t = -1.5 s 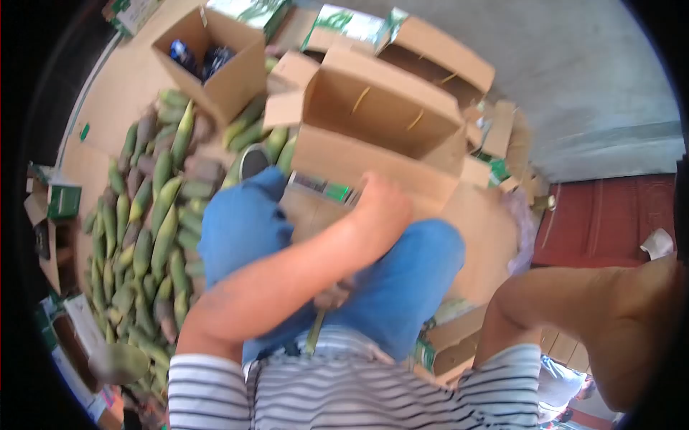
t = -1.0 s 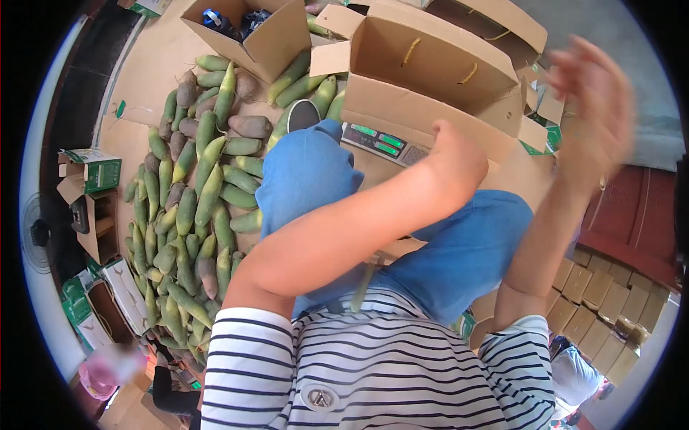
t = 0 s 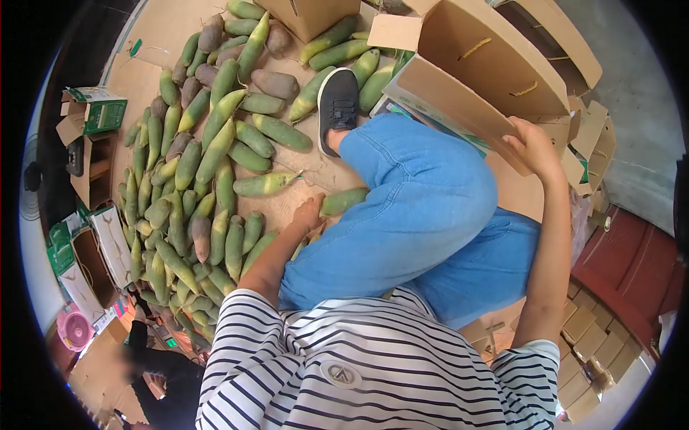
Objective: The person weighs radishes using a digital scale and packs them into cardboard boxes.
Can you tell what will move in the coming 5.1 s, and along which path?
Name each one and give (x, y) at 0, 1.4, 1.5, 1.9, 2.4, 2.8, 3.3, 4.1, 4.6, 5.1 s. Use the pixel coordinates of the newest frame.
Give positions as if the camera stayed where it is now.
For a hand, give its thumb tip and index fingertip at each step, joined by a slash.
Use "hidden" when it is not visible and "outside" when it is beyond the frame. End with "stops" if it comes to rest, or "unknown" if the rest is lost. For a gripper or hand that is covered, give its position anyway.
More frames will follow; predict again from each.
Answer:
cardboard box with yellow rope handles: (479, 81) (485, 73) (482, 74) (479, 74) (489, 75) (495, 76) (484, 80) (470, 77) (468, 74) (490, 74)
green radish with a thin root: (342, 201) (479, 74) stops
yellow-green tapered radish: (266, 184) (266, 184) (266, 184) (268, 181) (275, 188) (370, 44) (272, 129) (233, 176) stops
slender green radish: (225, 188) (225, 188) (225, 188) (225, 188) (225, 188) (225, 188) (225, 188) (225, 188) (215, 208) (244, 230)
left hand: (327, 219)/(320, 198) (437, 106)/(448, 90) (354, 140)/(360, 124) (263, 190)/(262, 177) (281, 200)/(272, 181) (387, 87)/(357, 37) (307, 205)/(297, 195) (273, 196)/(267, 181) (212, 209)/(210, 197) (268, 225)/(259, 203)
right hand: (507, 137)/(507, 122) (502, 134)/(501, 118) (504, 131)/(503, 117) (499, 132)/(499, 118) (503, 131)/(503, 119) (502, 135)/(504, 126) (500, 137)/(501, 125) (495, 133)/(494, 119) (495, 133)/(492, 117) (496, 134)/(501, 126)

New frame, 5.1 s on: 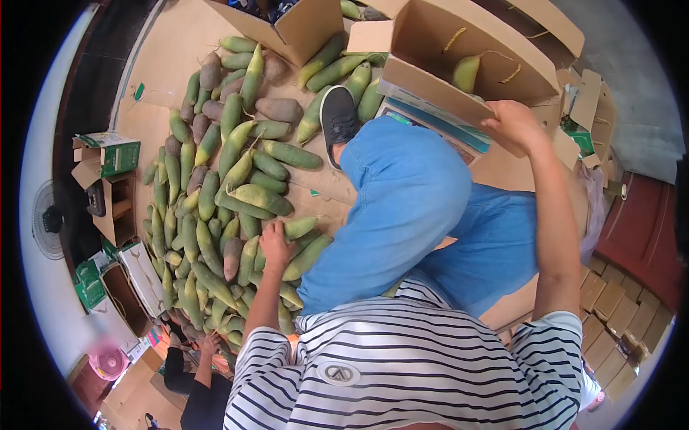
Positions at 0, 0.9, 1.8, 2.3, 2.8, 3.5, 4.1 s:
cardboard box with yellow rope handles: (468, 67) (450, 70) (445, 70) (448, 68) (453, 71) (476, 66) (485, 75)
yellow-green tapered radish: (262, 199) (262, 199) (262, 199) (262, 199) (262, 199) (279, 214) (370, 76)
slender green radish: (269, 249) (458, 81) stops
long green radish: (298, 228) (298, 228) (298, 243) (291, 150) (493, 93) stops
left hand: (291, 242)/(280, 223) (328, 186)/(318, 167) (287, 261)/(281, 242) (280, 194)/(258, 169) (350, 109)/(336, 86) (279, 231)/(259, 220) (359, 130)/(326, 84)
right hand: (485, 123)/(489, 114) (484, 123)/(479, 108) (483, 125)/(477, 108) (482, 126)/(477, 111) (481, 132)/(476, 119) (492, 86)/(497, 88) (515, 102)/(523, 108)

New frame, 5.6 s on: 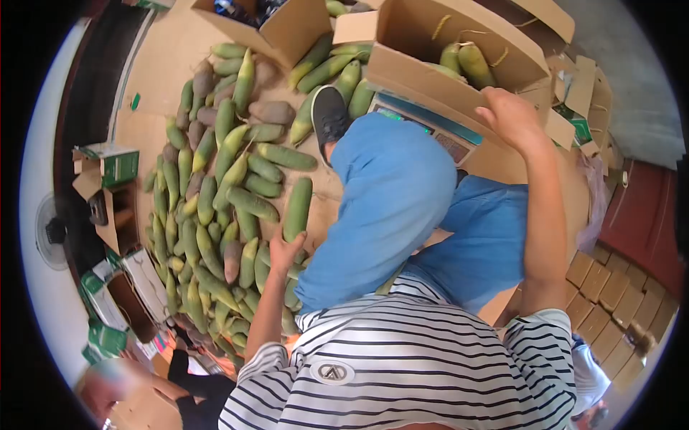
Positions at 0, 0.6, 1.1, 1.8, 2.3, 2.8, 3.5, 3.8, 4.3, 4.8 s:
cardboard box with yellow rope handles: (454, 59) (471, 57) (490, 82) (502, 90) (477, 72) (439, 59) (437, 58) (434, 58) (438, 58) (474, 58)
smooth long green radish: (297, 209) (450, 72) stops
left hand: (303, 236)/(291, 225) (456, 124)/(457, 75) (507, 161)/(506, 133) (472, 82)/(469, 58) (477, 96)/(471, 82) (492, 117)/(495, 93) (486, 122)/(492, 98) (488, 122)/(494, 99) (496, 123)/(498, 99) (495, 109)/(497, 98)
right hand: (482, 111)/(492, 102) (486, 111)/(495, 101) (521, 89)/(524, 79) (547, 91)/(545, 89) (531, 87)/(527, 81) (518, 95)/(513, 81) (533, 89)/(542, 82) (540, 96)/(545, 91) (542, 98)/(543, 93) (539, 100)/(543, 99)

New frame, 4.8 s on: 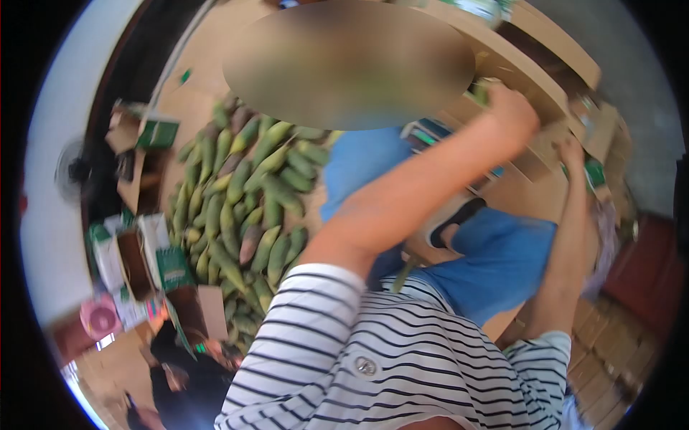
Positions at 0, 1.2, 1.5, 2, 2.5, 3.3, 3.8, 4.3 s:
cardboard box with yellow rope handles: (501, 91) (498, 104) (496, 98) (496, 99) (495, 100) (562, 295) (510, 324) (511, 325)
cardboard box with yellow rope handles: hidden (524, 293) (585, 241) (595, 217) stops
left hand: (513, 136)/(516, 128) (479, 121)/(482, 112) (479, 118)/(481, 110) (479, 117)/(485, 114) (481, 125)/(484, 118) (545, 300)/(546, 300) (552, 211)/(553, 204) (518, 184)/(520, 174)
right hand: (558, 139)/(563, 139) (525, 300)/(531, 299) (575, 257)/(581, 255) (595, 198)/(598, 193) (533, 94)/(530, 90) (563, 321)/(568, 319) (507, 347)/(505, 351) (518, 341)/(513, 346)

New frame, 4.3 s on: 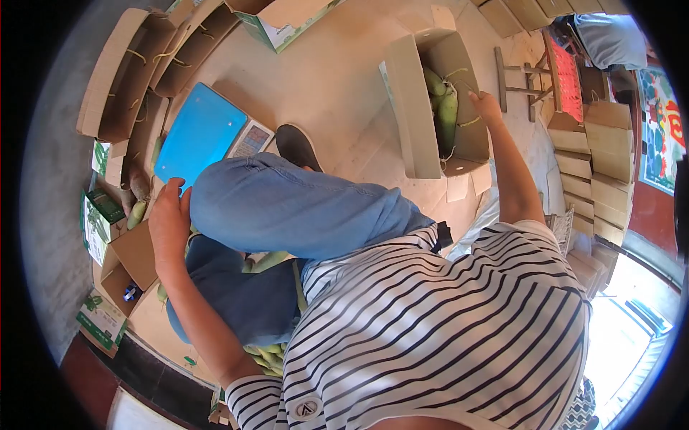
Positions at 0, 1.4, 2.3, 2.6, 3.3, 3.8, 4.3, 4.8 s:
cardboard box with yellow rope handles: (439, 104) (455, 91) (431, 112) stops
cardboard box with yellow rope handles: (285, 16) (285, 16) outside (251, 11) (305, 58) (261, 73) (129, 149) (120, 280)
left hand: (185, 191)/(180, 183) (190, 197)/(183, 190) (188, 221)/(177, 215) (186, 225)/(174, 214) (192, 216)/(181, 209) (190, 216)/(178, 213) (192, 226)/(184, 221) (195, 230)/(188, 218)
right hand: (468, 92)/(477, 96) (484, 104)/(489, 114) outside (303, 25)/(298, 22) (374, 14)/(382, 2) (344, 72)/(334, 54) (270, 54)/(265, 42) (161, 172)/(154, 162)

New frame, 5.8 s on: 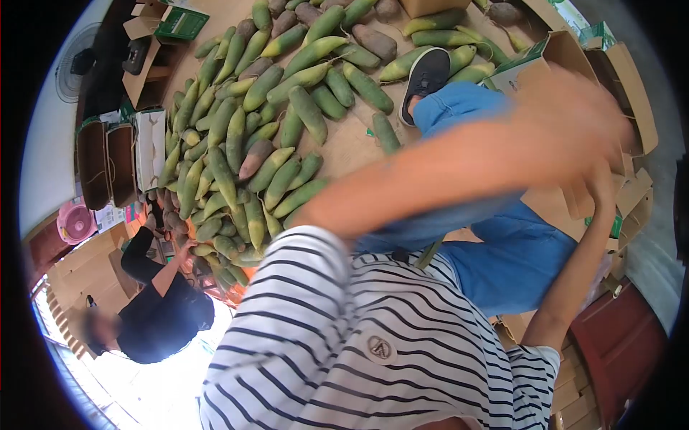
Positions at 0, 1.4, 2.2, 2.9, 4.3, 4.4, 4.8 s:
cardboard box with yellow rope handles: (560, 62) (584, 125) (567, 128) (562, 114) (565, 113) (570, 114) (579, 123)
dark green radish: (306, 170) (306, 170) (306, 170) (306, 170) (344, 128) (376, 80) (590, 104)
left hand: (601, 156)/(604, 144) (508, 87)/(500, 42) (313, 199)/(308, 186) (325, 200)/(327, 190) (338, 141)/(338, 115) (369, 102)/(370, 70) (572, 82)/(581, 52)

